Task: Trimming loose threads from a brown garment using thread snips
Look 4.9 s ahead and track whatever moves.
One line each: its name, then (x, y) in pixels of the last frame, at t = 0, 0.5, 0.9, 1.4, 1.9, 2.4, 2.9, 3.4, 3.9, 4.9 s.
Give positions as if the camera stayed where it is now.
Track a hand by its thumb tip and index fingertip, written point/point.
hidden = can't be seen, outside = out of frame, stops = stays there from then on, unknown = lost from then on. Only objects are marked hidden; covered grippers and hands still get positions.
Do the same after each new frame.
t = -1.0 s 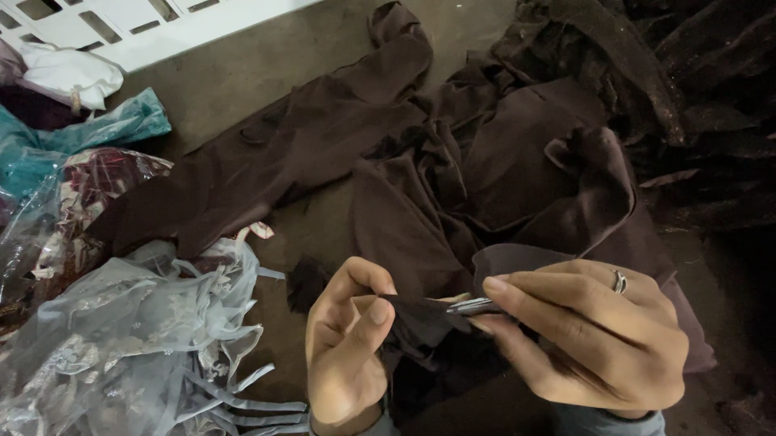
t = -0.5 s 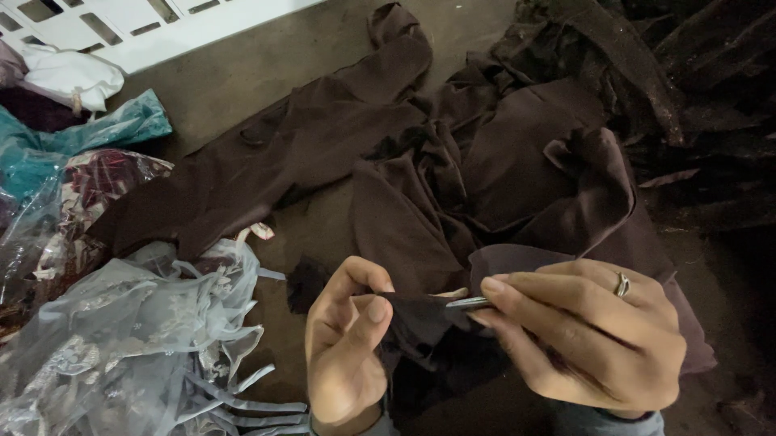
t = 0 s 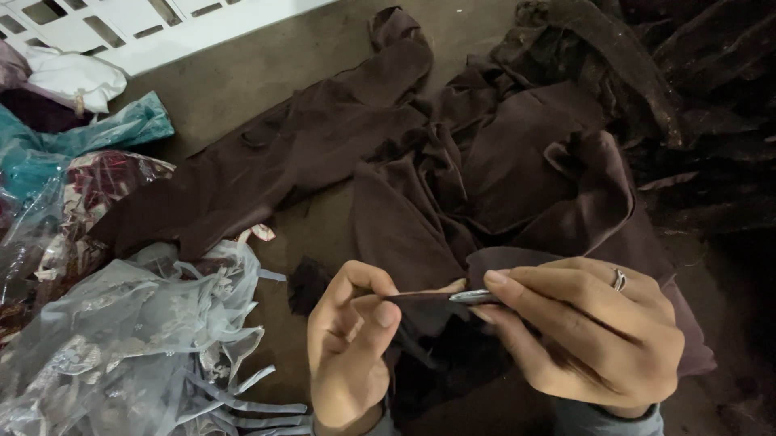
thread snips with blue handle: (481, 296) (465, 297) (468, 303) (467, 309) (467, 305) (463, 298) (460, 300) (509, 252) (580, 243) (630, 204)
left hand: (394, 305)/(392, 303) (410, 303)/(429, 296) (414, 302)/(437, 301) (414, 306)/(441, 308) (412, 300)/(439, 301) (414, 300)/(441, 295) (416, 297)/(441, 294) (415, 293)/(436, 293) (438, 287)/(435, 265) (397, 283)/(418, 273)
right hand: (477, 305)/(494, 289) (465, 309)/(480, 284) (473, 306)/(486, 292) (469, 310)/(483, 301) (468, 309)/(485, 297) (465, 298)/(480, 291) (464, 294)/(476, 296) (489, 265)/(506, 238) (503, 251)/(507, 260) (569, 186)/(568, 194)

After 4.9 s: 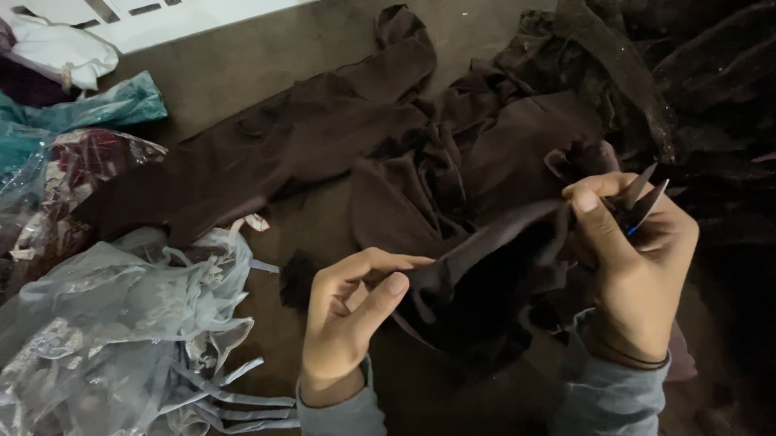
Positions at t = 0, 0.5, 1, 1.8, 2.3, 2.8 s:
thread snips with blue handle: (635, 210) (611, 260) (658, 241) (729, 211) (676, 209) (625, 232)
left hand: (406, 276)/(424, 267) (398, 275)/(416, 265) (390, 277)/(406, 271) (370, 266)/(381, 258) (376, 270)/(387, 266) (390, 259)/(407, 216)
right hand: (577, 190)/(575, 198) (612, 259)/(597, 281) unknown

